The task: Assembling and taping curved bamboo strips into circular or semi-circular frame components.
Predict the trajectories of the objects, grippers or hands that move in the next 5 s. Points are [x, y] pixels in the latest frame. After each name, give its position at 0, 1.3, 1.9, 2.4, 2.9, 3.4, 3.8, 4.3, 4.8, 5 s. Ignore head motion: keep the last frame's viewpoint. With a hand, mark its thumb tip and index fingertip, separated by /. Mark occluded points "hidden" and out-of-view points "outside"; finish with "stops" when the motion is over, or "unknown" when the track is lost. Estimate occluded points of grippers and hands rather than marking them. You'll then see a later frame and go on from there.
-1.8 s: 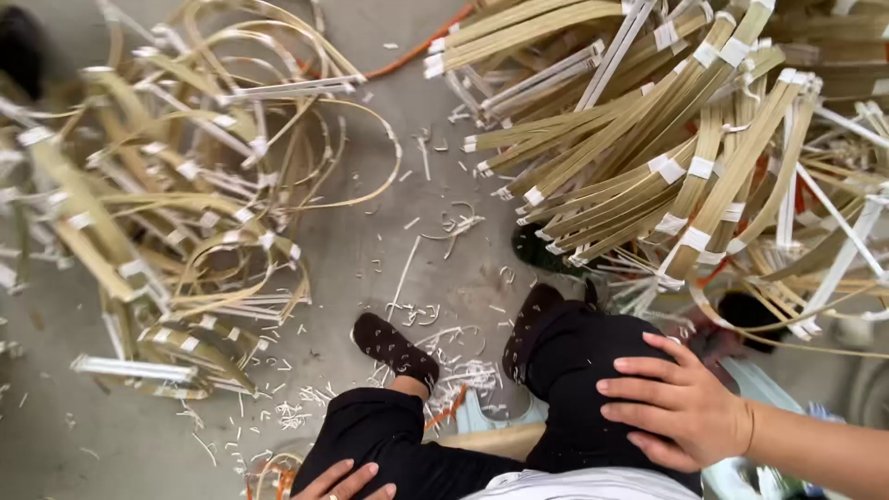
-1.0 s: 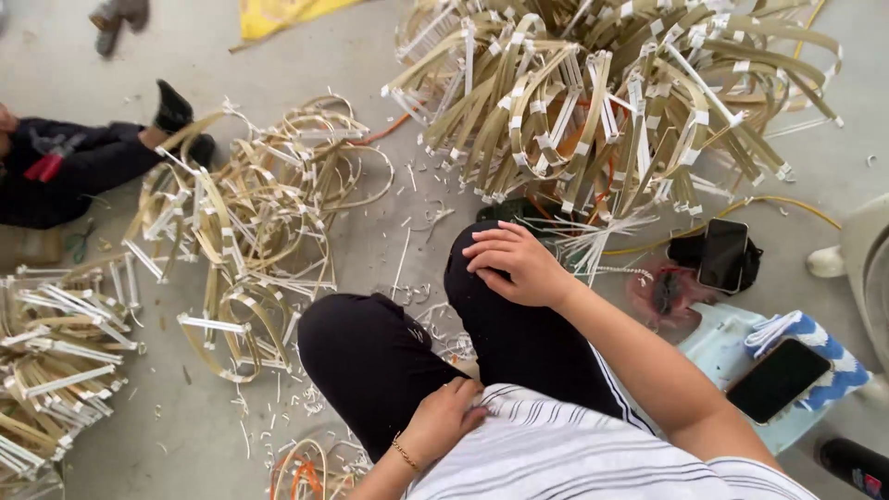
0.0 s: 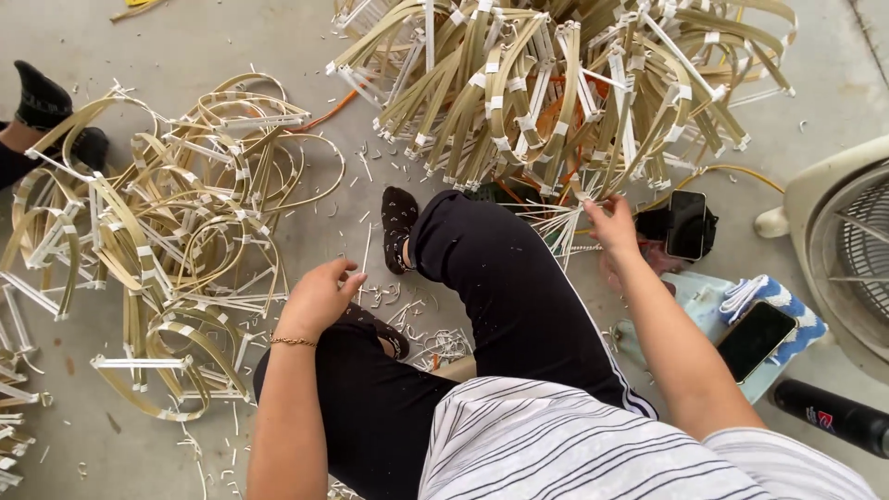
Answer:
green-handled scissors: hidden [546, 258] [549, 244] [554, 244] [561, 213] [594, 166] [591, 105] [572, 93] [560, 90] [558, 92]
left hand: [363, 277]/[355, 269] [339, 278]/[329, 269] [339, 280]/[330, 271] [344, 278]/[335, 268] [342, 272]/[332, 262] [345, 278]/[335, 268] [349, 276]/[339, 264] [359, 275]/[346, 262] stops
right hand: [586, 203]/[601, 195] [565, 242]/[560, 234] [548, 258]/[552, 219] [565, 246]/[553, 228] [559, 246]/[568, 204] [569, 193]/[568, 196] [599, 91]/[577, 133] [582, 61]/[561, 102] [567, 69]/[550, 106] [566, 71]/[557, 107]

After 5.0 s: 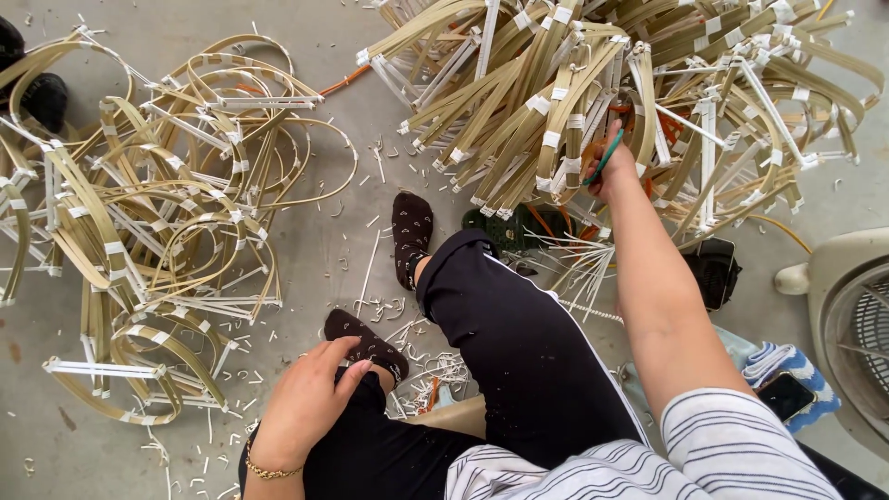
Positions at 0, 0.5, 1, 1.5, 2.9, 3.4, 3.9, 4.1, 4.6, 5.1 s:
green-handled scissors: [610, 142] [580, 283] [615, 341] stops
curved bamboo frame with white-wrapped crossbars: hidden hidden hidden [854, 199] hidden hidden outside outside [741, 328] [705, 332]
left hand: [365, 364]/[351, 341] [366, 363]/[353, 339] [360, 355]/[349, 340] [360, 351]/[348, 342] [363, 337]/[350, 326] [366, 334]/[353, 324] [360, 339]/[348, 329] [357, 340]/[345, 331] [358, 338]/[346, 329] [359, 349]/[349, 342]
right hand: [620, 116]/[603, 155] [564, 285]/[581, 291] [667, 226]/[710, 224] [883, 249]/[873, 260] unknown

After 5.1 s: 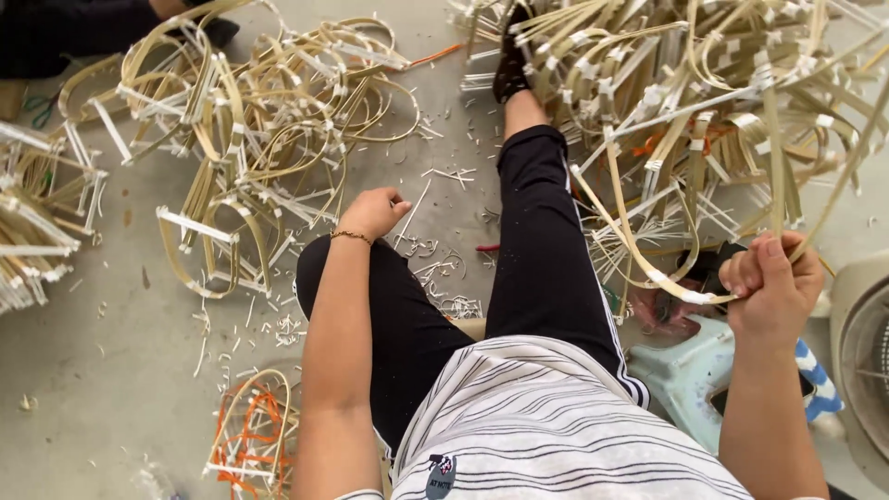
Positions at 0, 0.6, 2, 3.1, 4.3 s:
curved bamboo frame with white-wrapped crossbars: [688, 181] [618, 175] [589, 177] [446, 165] [435, 173]
left hand: [407, 205]/[398, 205] [530, 194]/[515, 166] [501, 183]/[479, 151] [387, 188]/[376, 163] [457, 213]/[456, 204]
right hand: [776, 239]/[760, 259] [734, 269]/[705, 267] [653, 243]/[633, 236] [496, 186]/[479, 209] [568, 259]/[557, 252]

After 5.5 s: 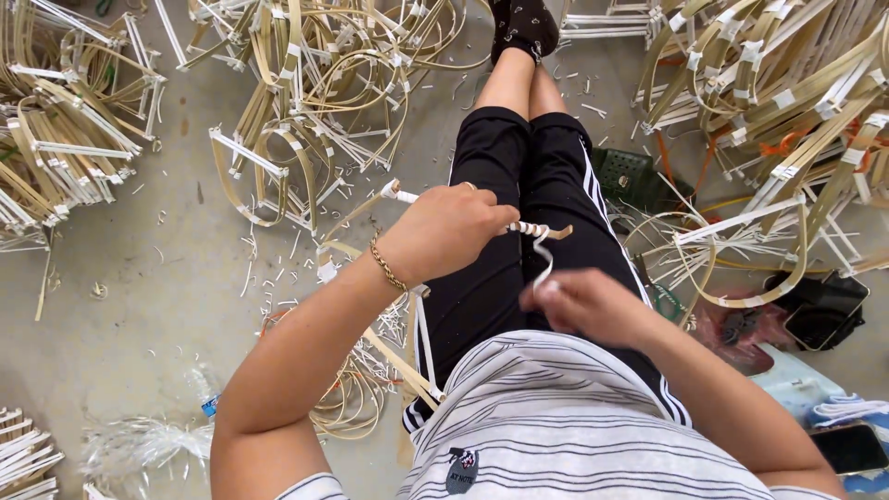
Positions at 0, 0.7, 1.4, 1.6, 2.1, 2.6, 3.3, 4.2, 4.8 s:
curved bamboo frame with white-wrapped crossbars: [410, 271] [414, 264] [400, 288] [377, 232] [409, 249] [412, 267] [419, 272] stops
left hand: [500, 231]/[503, 229] [474, 238]/[495, 222] [439, 271]/[468, 249] [407, 201]/[432, 177] [457, 202]/[477, 182] [507, 238]/[526, 225] [527, 260]/[525, 241] [533, 256]/[515, 248] [545, 272]/[524, 260]
right hand: [549, 302]/[540, 297] [546, 324]/[546, 323] [572, 185]/[571, 200] [493, 334]/[490, 332] [592, 251]/[589, 235] [570, 224]/[540, 194] [576, 202]/[594, 227] [578, 220]/[592, 254] [577, 215]/[581, 227]

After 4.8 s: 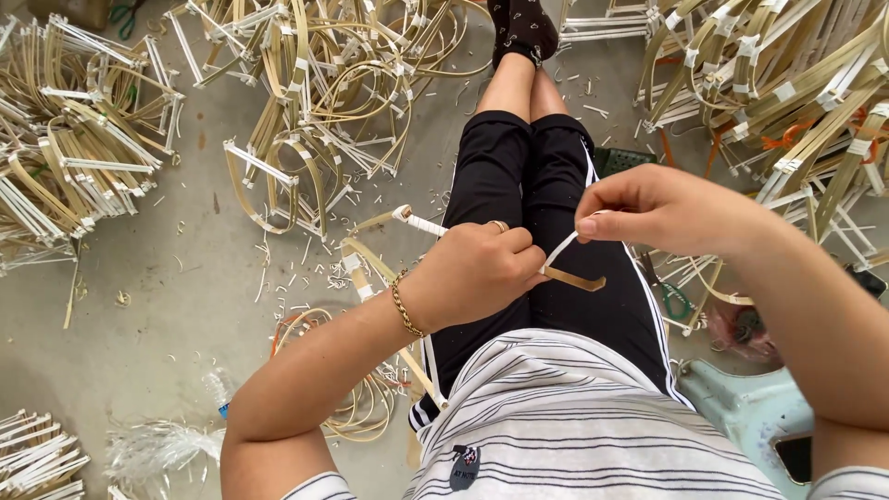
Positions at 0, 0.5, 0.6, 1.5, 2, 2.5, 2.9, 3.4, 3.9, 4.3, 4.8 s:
left hand: [543, 284]/[522, 272] [537, 269]/[539, 255] [538, 282]/[526, 267] [541, 286]/[541, 277] [550, 301]/[543, 279] [545, 282]/[525, 271] [546, 278]/[545, 265] [543, 272]/[535, 262] [533, 257]/[522, 254] [542, 290]/[525, 274] [548, 291]/[533, 277]
right hand: [574, 226]/[579, 238] [548, 273]/[541, 279] [565, 238]/[561, 249] [583, 247]/[566, 263] [560, 257]/[557, 274] [569, 243]/[585, 239] [561, 282]/[553, 273] [561, 313]/[548, 306] [559, 314]/[555, 300] [615, 231]/[618, 226] [569, 254]/[557, 257]

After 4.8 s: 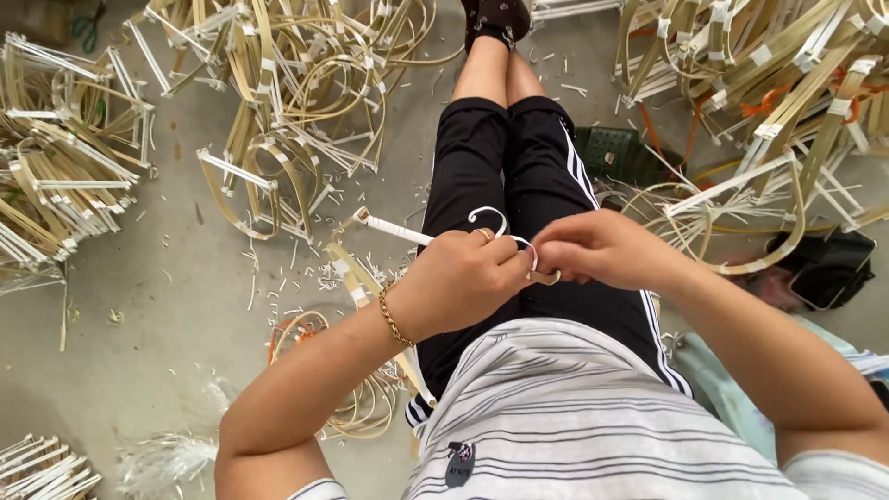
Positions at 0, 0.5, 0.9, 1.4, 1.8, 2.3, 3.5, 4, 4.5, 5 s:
curved bamboo frame with white-wrapped crossbars: [400, 285] [378, 289] [389, 288] [379, 287] [386, 287] [380, 292] [384, 274] [375, 269] [370, 272] [434, 290]
left hand: [529, 280]/[512, 268] [499, 257]/[491, 252] [521, 277]/[503, 266] [518, 259]/[508, 248] [528, 276]/[501, 270] [530, 272]/[503, 268] [513, 248]/[517, 230] [495, 230]/[500, 222] [291, 135]/[306, 128] [433, 201]/[445, 194]
right hand: [550, 240]/[539, 245] [550, 268]/[538, 255] [556, 273]/[535, 262] [559, 321]/[533, 299] [580, 316]/[546, 290] [553, 261]/[541, 242] [558, 245]/[528, 238] [526, 202]/[518, 201] [538, 295]/[521, 233] [566, 301]/[542, 307]

